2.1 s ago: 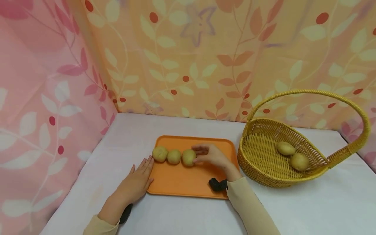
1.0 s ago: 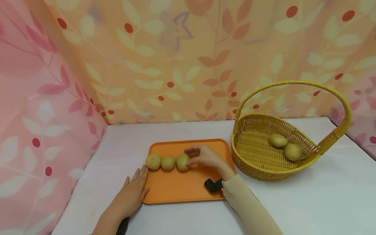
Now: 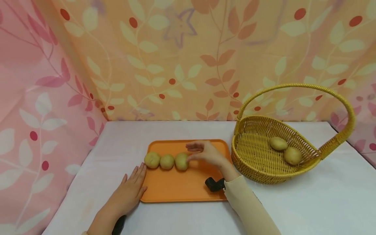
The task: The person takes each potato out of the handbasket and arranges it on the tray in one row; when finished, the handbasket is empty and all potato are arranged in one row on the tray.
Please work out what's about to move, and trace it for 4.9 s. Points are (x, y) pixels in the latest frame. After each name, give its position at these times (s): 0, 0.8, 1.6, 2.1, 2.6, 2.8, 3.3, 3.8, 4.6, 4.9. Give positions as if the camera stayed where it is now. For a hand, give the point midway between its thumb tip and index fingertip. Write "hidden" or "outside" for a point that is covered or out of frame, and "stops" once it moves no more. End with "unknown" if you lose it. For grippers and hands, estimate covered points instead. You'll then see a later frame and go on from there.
small oval yellow potato: (278, 144) (278, 144) (278, 144) (278, 144) (278, 143) (272, 146) (269, 149) (268, 149) (256, 139) (252, 138)
right hand: (186, 152) (235, 140) (282, 130) (279, 126) (276, 138) (271, 141) (267, 148) (267, 149) (255, 138) (252, 137)

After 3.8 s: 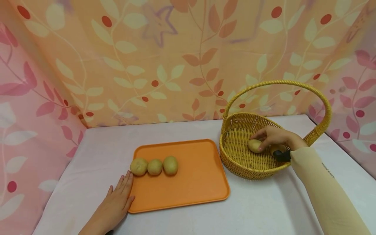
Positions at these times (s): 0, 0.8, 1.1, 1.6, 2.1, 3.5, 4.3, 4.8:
small oval yellow potato: (255, 146) (242, 137) (239, 137) (214, 137) (192, 147) (186, 162) stops
right hand: (253, 145) (242, 136) (239, 135) (215, 136) (190, 147) (187, 161) stops

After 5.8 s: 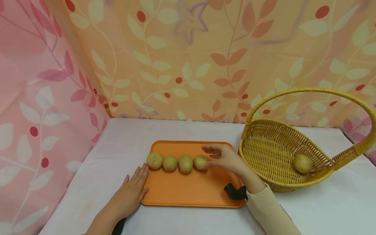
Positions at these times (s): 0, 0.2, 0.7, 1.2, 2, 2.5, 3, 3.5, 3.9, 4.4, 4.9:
round yellow potato: (303, 163) (303, 163) (303, 163) (303, 163) (303, 163) (303, 162) (290, 169) (281, 172) (280, 173) (279, 165) (267, 157)
right hand: (203, 157) (206, 156) (232, 159) (259, 159) (294, 155) (299, 154) (289, 163) (277, 170) (277, 173) (275, 165) (264, 157)

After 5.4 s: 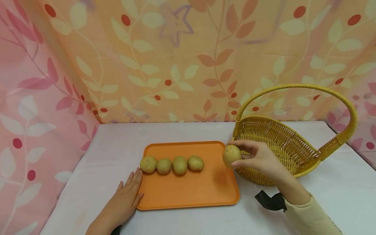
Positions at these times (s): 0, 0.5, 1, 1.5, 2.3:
round yellow potato: (231, 155) (213, 170) (213, 176) (215, 175) hidden
right hand: (230, 155) (210, 170) (211, 174) (217, 171) unknown

